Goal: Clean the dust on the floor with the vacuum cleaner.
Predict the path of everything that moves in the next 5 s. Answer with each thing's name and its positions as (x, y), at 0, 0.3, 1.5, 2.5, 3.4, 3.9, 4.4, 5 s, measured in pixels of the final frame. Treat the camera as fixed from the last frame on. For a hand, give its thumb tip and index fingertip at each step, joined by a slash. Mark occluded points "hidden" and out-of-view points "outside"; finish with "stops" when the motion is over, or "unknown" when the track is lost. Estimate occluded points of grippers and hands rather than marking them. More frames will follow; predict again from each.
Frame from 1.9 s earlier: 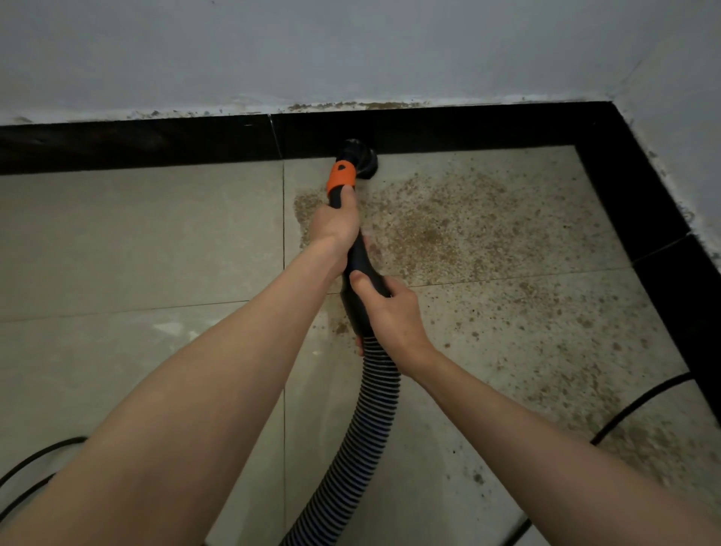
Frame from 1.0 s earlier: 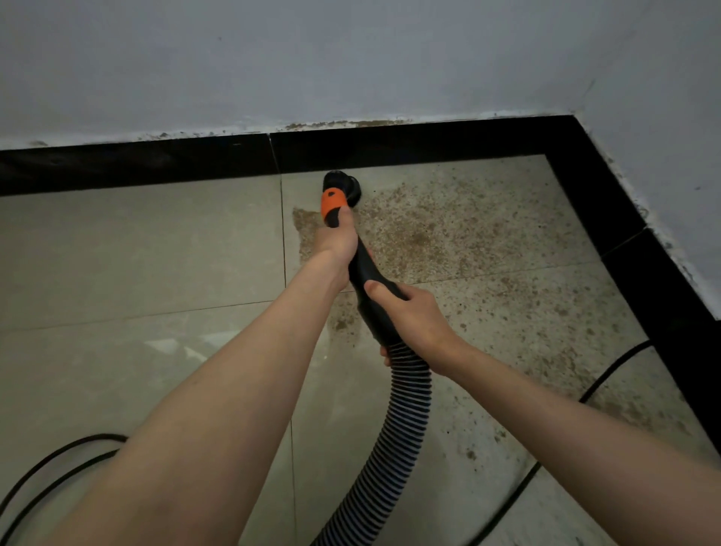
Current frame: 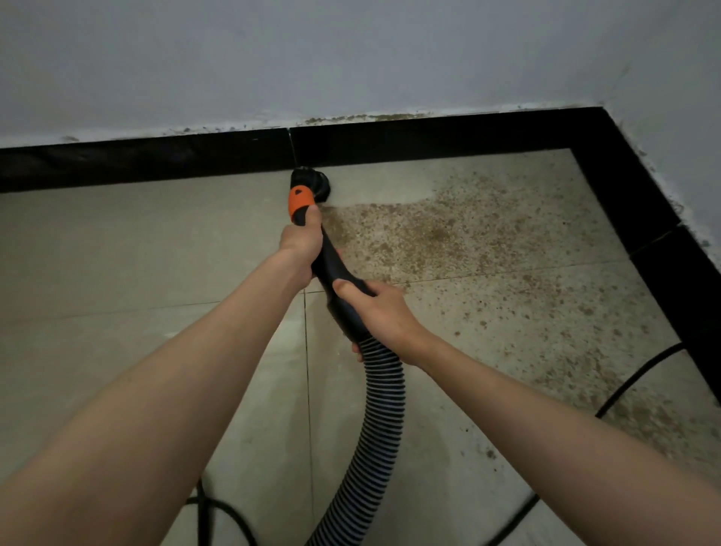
vacuum cleaner hose with black and orange handle and brush nozzle: (330, 269) (321, 289) (394, 278) (361, 312) (377, 298) (318, 354) (339, 355) (400, 350)
left hand: (313, 207)/(316, 230) (303, 227)/(309, 250) (392, 213)/(393, 239) (351, 244)/(358, 267) (376, 231)/(375, 255) (294, 277)/(301, 304) (318, 276)/(322, 303) (395, 268)/(394, 294)
right hand: (331, 282)/(339, 302) (322, 305)/(332, 324) (392, 293)/(397, 314) (359, 334)/(368, 354) (378, 316)/(382, 342) (322, 383)/(337, 401) (345, 385)/(357, 405) (405, 376)/(411, 399)

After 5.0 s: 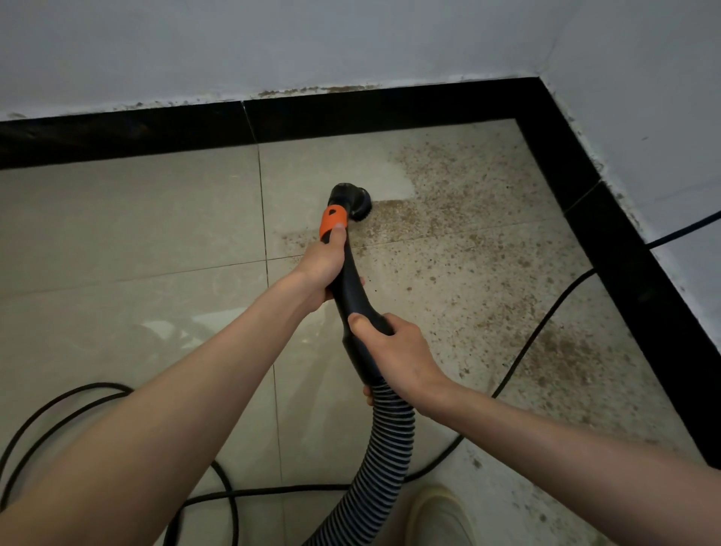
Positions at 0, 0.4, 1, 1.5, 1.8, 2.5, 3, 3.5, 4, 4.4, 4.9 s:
vacuum cleaner hose with black and orange handle and brush nozzle: (349, 296) (386, 285) (325, 276) (314, 322) (331, 332) (395, 317) (345, 300) (280, 294) (287, 331) (348, 353) (398, 340)
left hand: (343, 224)/(346, 251) (389, 217)/(389, 245) (315, 206)/(320, 237) (285, 253)/(297, 275) (305, 261)/(317, 285) (396, 244)/(400, 276) (334, 227)/(332, 253) (265, 225)/(270, 255) (276, 255)/(284, 287) (333, 281)/(331, 302) (394, 268)/(398, 297)
right hand: (349, 313)/(357, 334) (383, 301)/(389, 324) (326, 291)/(335, 317) (317, 343)/(333, 364) (332, 354)/(347, 373) (392, 338)/(398, 362) (348, 317)/(351, 344) (276, 309)/(286, 343) (280, 350)/(287, 385) (351, 374)/(357, 402) (394, 359)/(402, 391)

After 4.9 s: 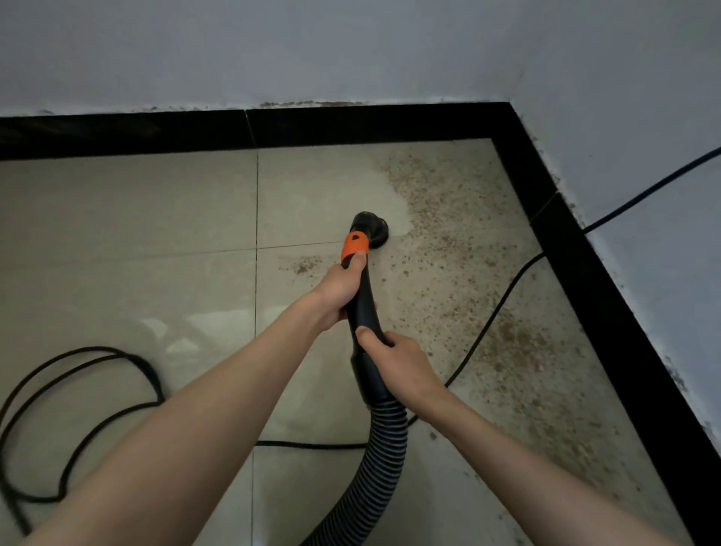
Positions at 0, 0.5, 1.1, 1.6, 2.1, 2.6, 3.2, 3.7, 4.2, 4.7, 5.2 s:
vacuum cleaner hose with black and orange handle and brush nozzle: (362, 312) (320, 325) (307, 349) (374, 338) (308, 334) (328, 381) (342, 386) (343, 412) (360, 407) (310, 417) (393, 398)
left hand: (362, 252)/(366, 277) (308, 254)/(314, 277) (288, 280)/(291, 300) (376, 271)/(374, 297) (294, 272)/(296, 293) (306, 310)/(311, 328) (321, 312)/(323, 330) (318, 335)/(315, 349) (355, 351)/(358, 369) (284, 367)/(289, 384) (390, 339)/(392, 363)
right hand: (354, 325)/(361, 354) (313, 346)/(330, 357) (308, 375)/(318, 388) (371, 358)/(373, 382) (308, 354)/(322, 376) (330, 405)/(342, 426) (342, 412)/(351, 433) (349, 442)/(356, 470) (355, 419)/(367, 445) (307, 424)/(325, 452) (384, 402)/(396, 440)

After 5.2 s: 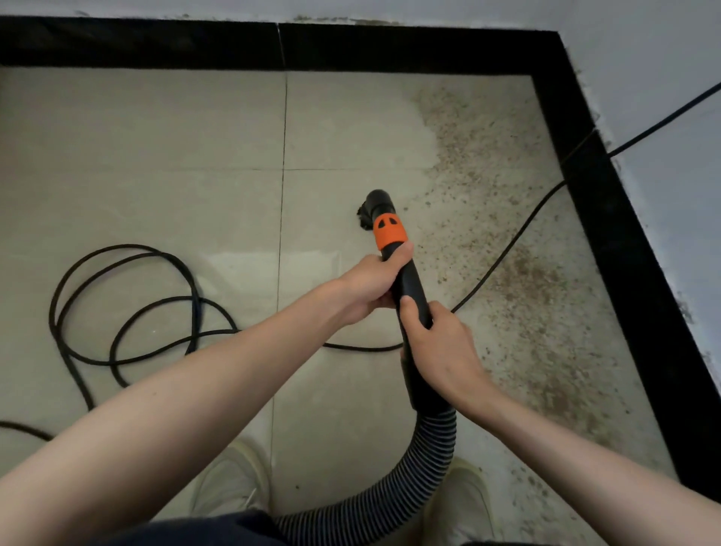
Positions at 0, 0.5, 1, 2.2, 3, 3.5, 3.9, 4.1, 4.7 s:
vacuum cleaner hose with black and orange handle and brush nozzle: (410, 295) (391, 272) (387, 175) (382, 138) (434, 137) (465, 130) (483, 125) stops
left hand: (411, 242)/(411, 269) (397, 200)/(399, 226) (398, 105)/(397, 136) (385, 94)/(392, 116) (445, 96)/(445, 117) (481, 91)/(479, 116) (505, 85)/(499, 110) (510, 84)/(504, 107) (508, 89)/(500, 113)
right hand: (402, 293)/(410, 329) (387, 289)/(370, 312) (368, 208)/(381, 205) (377, 150)/(375, 174) (432, 147)/(424, 173) (461, 138)/(448, 164) (480, 129)/(463, 156) (486, 129)/(468, 154) (480, 129)/(466, 154)

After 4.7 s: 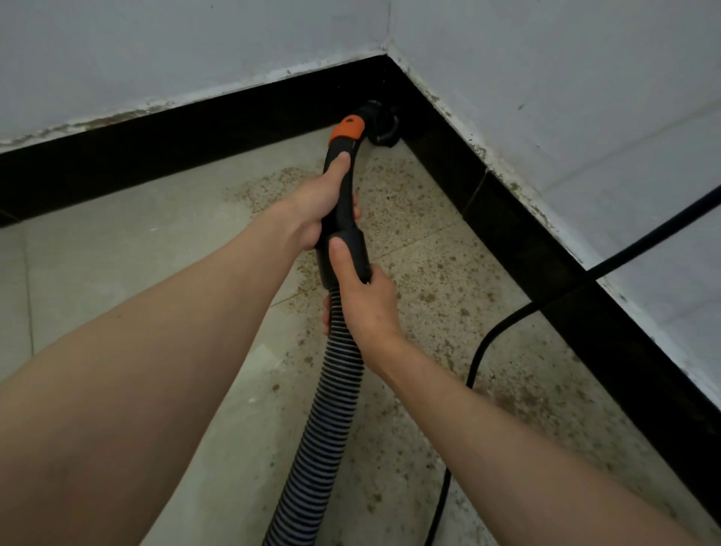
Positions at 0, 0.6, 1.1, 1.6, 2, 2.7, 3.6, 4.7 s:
vacuum cleaner hose with black and orange handle and brush nozzle: (339, 223) (288, 242) (182, 319) (241, 304) (310, 272) (371, 244) (217, 351) (374, 282)
left hand: (350, 156)/(354, 191) (287, 165)/(304, 206) (152, 229)/(189, 269) (201, 221)/(236, 258) (281, 194)/(299, 230) (365, 171)/(377, 216) (162, 248)/(208, 290) (359, 202)/(372, 240)
right hand: (329, 241)/(330, 274) (278, 265)/(293, 303) (171, 359)/(219, 390) (238, 331)/(266, 374) (312, 291)/(323, 342) (369, 260)/(370, 301) (206, 390)/(250, 425) (372, 306)/(376, 352)

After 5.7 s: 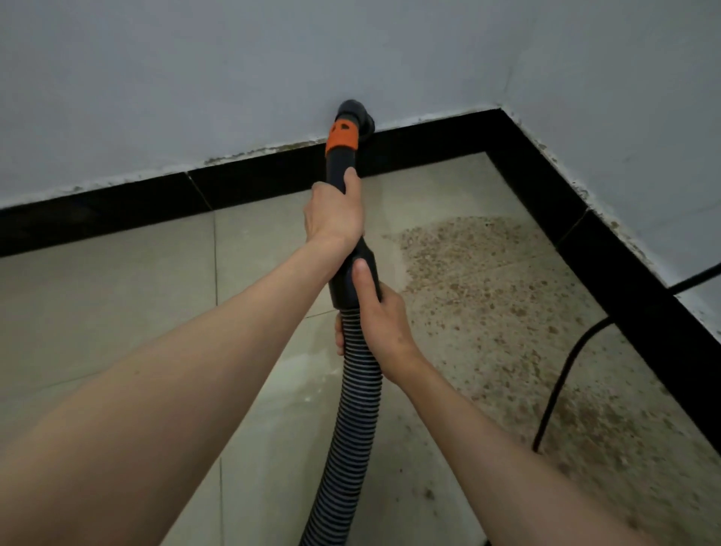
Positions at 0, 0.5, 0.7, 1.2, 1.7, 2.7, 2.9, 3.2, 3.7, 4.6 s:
vacuum cleaner hose with black and orange handle and brush nozzle: (353, 253) (265, 273) (233, 284) (134, 302) (157, 305) (435, 362) (462, 359) (492, 337) (530, 324) (402, 370)
left hand: (347, 164)/(340, 191) (254, 183)/(255, 211) (216, 192)/(223, 220) (76, 224)/(104, 252) (87, 236)/(116, 260) (404, 284)/(414, 315) (434, 283)/(442, 313) (476, 265)/(471, 294) (522, 257)/(528, 291) (382, 287)/(395, 323)
right hand: (352, 259)/(339, 303) (250, 284)/(250, 326) (222, 293)/(225, 336) (115, 314)/(142, 360) (140, 320)/(173, 355) (442, 388)/(454, 420) (474, 387)/(476, 418) (505, 359)/(503, 387) (537, 344)/(531, 370) (416, 407)/(425, 445)

